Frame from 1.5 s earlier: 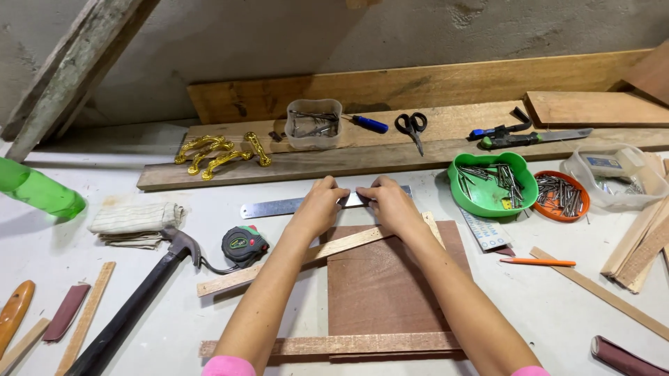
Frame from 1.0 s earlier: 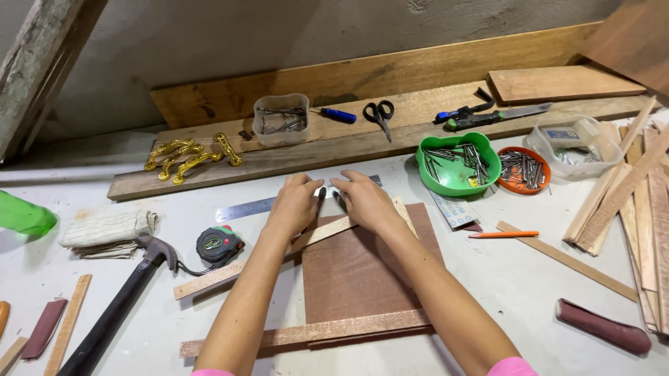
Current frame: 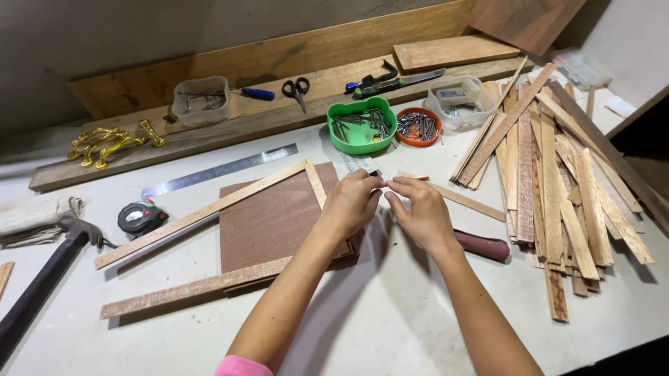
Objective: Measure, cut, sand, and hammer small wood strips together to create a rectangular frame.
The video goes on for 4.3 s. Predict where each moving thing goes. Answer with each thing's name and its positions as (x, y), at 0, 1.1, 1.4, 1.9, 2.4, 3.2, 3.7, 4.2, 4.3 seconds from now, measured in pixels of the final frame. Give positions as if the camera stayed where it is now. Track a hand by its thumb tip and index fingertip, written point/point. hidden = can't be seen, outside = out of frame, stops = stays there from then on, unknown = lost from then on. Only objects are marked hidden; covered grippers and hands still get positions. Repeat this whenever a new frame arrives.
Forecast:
small metal nail: hidden hidden hidden hidden (431, 105) (343, 176) (283, 225) (150, 251) (107, 257)
left hand: (379, 193)/(382, 186) (417, 117)/(416, 117) (415, 112)/(416, 112) (426, 117)/(425, 114) (425, 110)/(427, 105) (344, 181)/(335, 172) (286, 227)/(275, 219) (147, 257)/(147, 248) (104, 263)/(106, 253)
right hand: (388, 195)/(387, 184) (436, 129)/(430, 123) (436, 125)/(432, 120) (438, 124)/(435, 116) (433, 112)/(435, 99) (347, 186)/(342, 169) (290, 233)/(284, 222) (158, 258)/(152, 251) (118, 263)/(113, 255)

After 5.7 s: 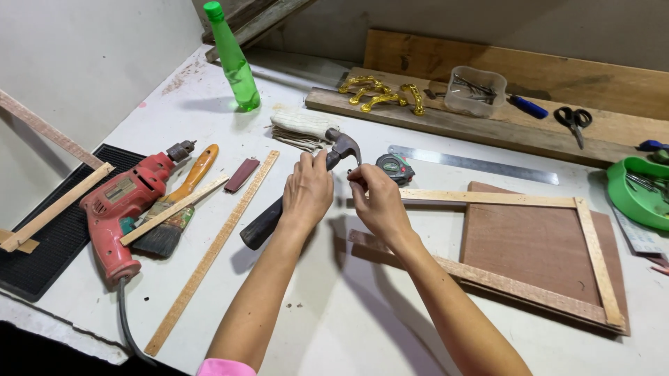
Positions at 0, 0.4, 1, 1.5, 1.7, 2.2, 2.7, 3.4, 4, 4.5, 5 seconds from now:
black-handled claw hammer: (298, 193) (353, 225) (443, 272) (455, 289) (458, 289) (454, 289) (452, 288) (447, 287) (474, 301) (483, 305) (489, 314)
small metal nail: (350, 174) (441, 233) (619, 313) (630, 325) (627, 324) (620, 325) (623, 326) (616, 323) (618, 323) (612, 323) (618, 325)
left hand: (328, 175)/(321, 152) (412, 213)/(396, 188) (522, 291)/(510, 276) (556, 330)/(532, 291) (539, 330)/(534, 295) (531, 317)/(528, 295) (530, 319)/(525, 291) (525, 321)/(520, 291) (592, 321)/(569, 310) (610, 324)/(575, 295) (622, 330)/(600, 307)
right hand: (352, 184)/(353, 179) (444, 240)/(443, 233) (623, 326)/(616, 309) (644, 337)/(629, 320) (639, 334)/(626, 317) (615, 351)/(617, 318) (619, 349)/(621, 316) (622, 348)/(615, 315) (628, 334)/(622, 319) (624, 336)/(619, 322) (621, 330)/(651, 323)

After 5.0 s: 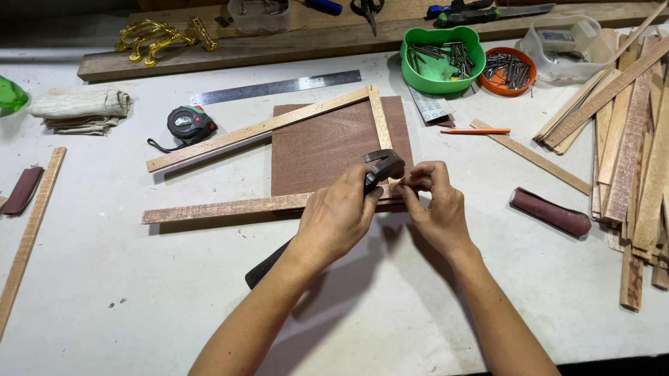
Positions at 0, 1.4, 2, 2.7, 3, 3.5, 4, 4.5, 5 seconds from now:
left hand: (377, 190)/(365, 176) (383, 191)/(369, 191) (385, 185)/(369, 185) (376, 190)/(366, 192) (380, 191)/(369, 193) (388, 188)/(374, 179) (381, 190)/(372, 178) (381, 193)/(370, 193) (386, 185)/(369, 173)
right hand: (402, 188)/(416, 172) (402, 188)/(423, 181) (401, 186)/(422, 178) (404, 190)/(422, 178) (403, 192)/(423, 178) (401, 197)/(427, 156) (404, 198)/(426, 161) stops

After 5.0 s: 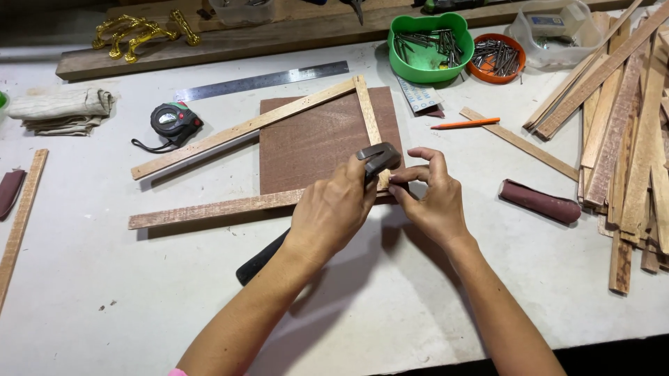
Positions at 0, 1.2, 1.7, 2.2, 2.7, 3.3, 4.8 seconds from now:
black-handled claw hammer: (319, 214) (295, 219) (294, 216) (297, 211) (294, 209) (289, 220) (159, 115)
left hand: (373, 178)/(356, 166) (331, 196)/(324, 177) (323, 197)/(328, 168) (323, 199)/(327, 181) (320, 199)/(324, 176) (332, 204)/(329, 191) (188, 96)/(182, 72)
right hand: (392, 187)/(412, 153) (392, 190)/(385, 146) (385, 193)/(377, 142) (393, 191)/(372, 146) (385, 193)/(377, 138) (372, 191)/(375, 144) (209, 91)/(188, 65)

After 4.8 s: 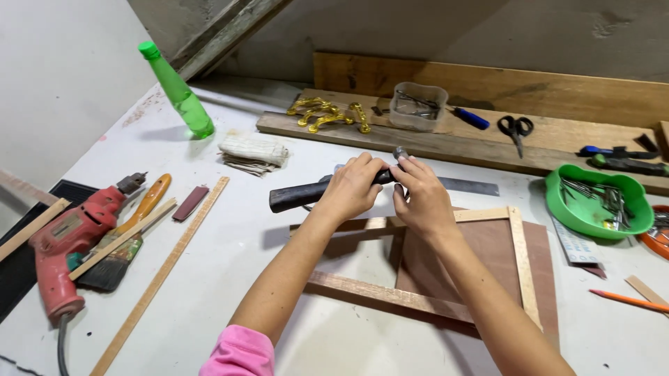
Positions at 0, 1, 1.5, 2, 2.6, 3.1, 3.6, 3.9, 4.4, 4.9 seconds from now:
black-handled claw hammer: (340, 188) (265, 209) (269, 210) (266, 189) stops
left hand: (378, 186)/(384, 169) (281, 191)/(278, 173) (286, 191)/(284, 172) (297, 203)/(296, 182) (395, 307)/(402, 283) outside/(530, 362) outside outside outside outside
right hand: (397, 188)/(391, 166) (296, 182)/(285, 170) (298, 184)/(287, 169) (308, 201)/(300, 181) (409, 311)/(407, 279) outside/(536, 361) outside outside outside outside

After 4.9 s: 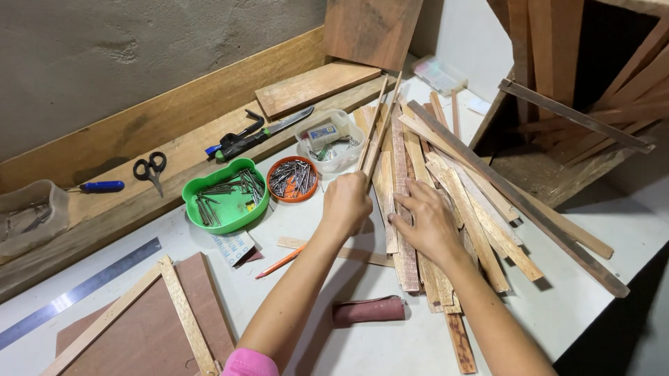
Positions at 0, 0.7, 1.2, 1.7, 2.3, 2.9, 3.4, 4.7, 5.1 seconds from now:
rolled maroon sandpaper: (369, 310) (369, 310) (369, 310) (369, 310) (369, 310) (369, 310) (374, 329) outside outside
short pale wood strip: hidden (368, 170) (392, 183) (387, 214) (348, 315) outside (393, 355) outside outside
long reddish wood strip: (382, 136) (397, 140) (397, 140) (397, 140) (397, 140) (397, 140) (397, 140) hidden hidden
left hand: (360, 194)/(359, 189) (358, 208)/(355, 204) (372, 204)/(371, 215) (373, 239)/(369, 232) (299, 362)/(300, 359) outside (349, 353)/(356, 330) outside outside
right hand: (392, 218)/(397, 196) (387, 211)/(387, 197) (394, 203)/(401, 172) (391, 227)/(402, 189) (347, 325)/(331, 308) outside/(345, 375) (398, 361)/(380, 358) outside outside

